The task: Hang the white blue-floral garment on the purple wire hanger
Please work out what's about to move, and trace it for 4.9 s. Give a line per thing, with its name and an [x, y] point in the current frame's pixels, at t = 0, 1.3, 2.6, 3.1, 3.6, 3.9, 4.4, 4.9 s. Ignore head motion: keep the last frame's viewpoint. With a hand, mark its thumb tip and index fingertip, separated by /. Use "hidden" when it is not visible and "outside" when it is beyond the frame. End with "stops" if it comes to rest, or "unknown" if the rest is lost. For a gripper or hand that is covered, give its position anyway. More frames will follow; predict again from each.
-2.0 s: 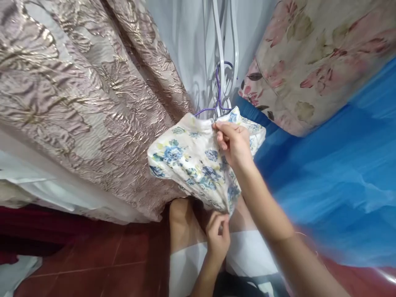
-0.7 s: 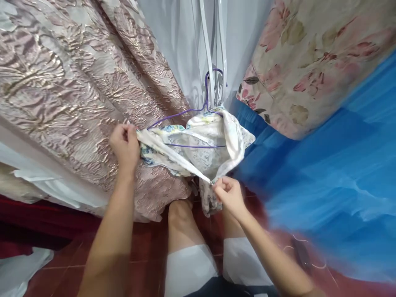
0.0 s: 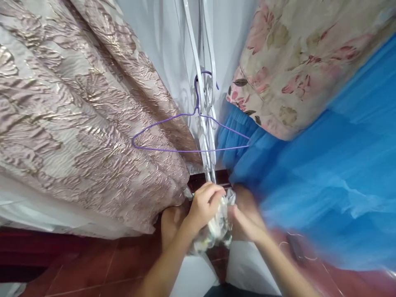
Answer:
white blue-floral garment: [217, 223] [207, 171] hidden hidden [210, 170] [211, 168] [212, 163] [210, 164]
purple wire hanger: [197, 112] [197, 112] hidden hidden [214, 113] [215, 110] stops
left hand: [221, 190]/[223, 197] [150, 164]/[154, 165] unknown
right hand: [220, 213]/[216, 221] [231, 130]/[233, 132] outside/[174, 273] [223, 267]/[204, 256] [223, 211]/[217, 212] [213, 190]/[214, 192] [214, 202]/[215, 210] [214, 154]/[216, 164]

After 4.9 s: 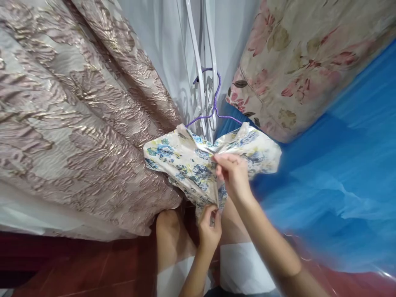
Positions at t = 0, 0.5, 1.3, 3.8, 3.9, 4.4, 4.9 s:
white blue-floral garment: [209, 165] [210, 163] [209, 150] [247, 175] [242, 172] [213, 166] [214, 174]
left hand: [217, 209]/[220, 209] [215, 201]/[217, 200] [150, 112]/[152, 116] [214, 179]/[209, 183] [202, 179]/[199, 181] [142, 157]/[146, 155] [188, 123]/[183, 110]
right hand: [213, 155]/[216, 166] [223, 132]/[222, 142] [219, 173]/[223, 180] [276, 106]/[275, 114] [266, 105]/[267, 114] [243, 129]/[255, 132] [257, 129]/[252, 139]

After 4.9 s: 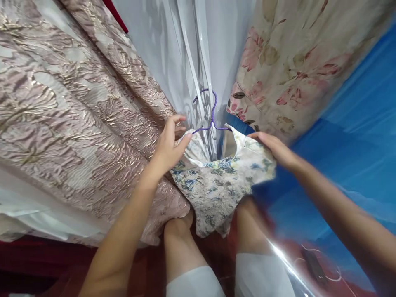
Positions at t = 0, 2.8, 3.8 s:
white blue-floral garment: [217, 181] [196, 182] [200, 169]
left hand: [191, 136]/[186, 125] [187, 215]/[185, 212] [214, 213]/[216, 218]
right hand: [255, 137]/[252, 147] [210, 194]/[212, 195] [213, 212]/[217, 223]

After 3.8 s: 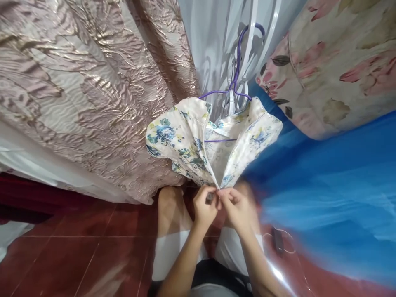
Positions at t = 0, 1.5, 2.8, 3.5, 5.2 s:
white blue-floral garment: [210, 144] [212, 144] [243, 217] [236, 162] hidden
left hand: [217, 192]/[217, 196] [198, 87]/[198, 102] [223, 209]/[218, 209] [200, 166]/[197, 174] unknown
right hand: [219, 191]/[220, 202] [212, 142]/[216, 153] [264, 200]/[262, 204] [259, 102]/[265, 107] [219, 247]/[205, 246]

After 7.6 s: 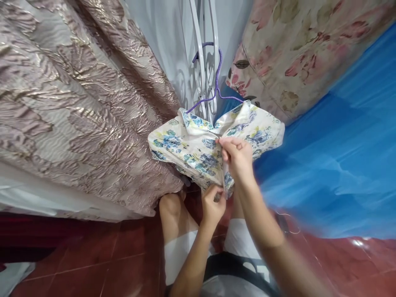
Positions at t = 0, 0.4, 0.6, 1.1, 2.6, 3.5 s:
white blue-floral garment: [212, 150] [213, 148] [217, 155] [208, 136] [237, 162] [214, 154]
left hand: [225, 190]/[225, 197] [211, 174]/[212, 168] [214, 132]/[215, 127] [143, 88]/[146, 96] [191, 174]/[189, 177] [169, 116]/[169, 116]
right hand: [219, 140]/[217, 148] [225, 130]/[223, 137] [225, 128]/[225, 138] [216, 158]/[221, 167] [270, 112]/[275, 117] [256, 123]/[254, 128]

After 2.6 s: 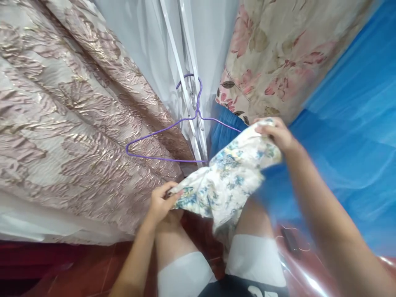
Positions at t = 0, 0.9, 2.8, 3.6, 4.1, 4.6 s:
white blue-floral garment: [226, 177] [203, 171] [189, 170] [192, 163] [187, 168] [182, 168]
left hand: [183, 192]/[180, 194] [159, 136]/[160, 136] [174, 207]/[187, 197] [207, 212]/[207, 203] [204, 214]/[205, 217] [191, 212]/[194, 211]
right hand: [254, 129]/[259, 132] [240, 139]/[241, 143] [202, 198]/[206, 195] [201, 215]/[209, 220] [191, 169]/[196, 178] [184, 139]/[189, 150]

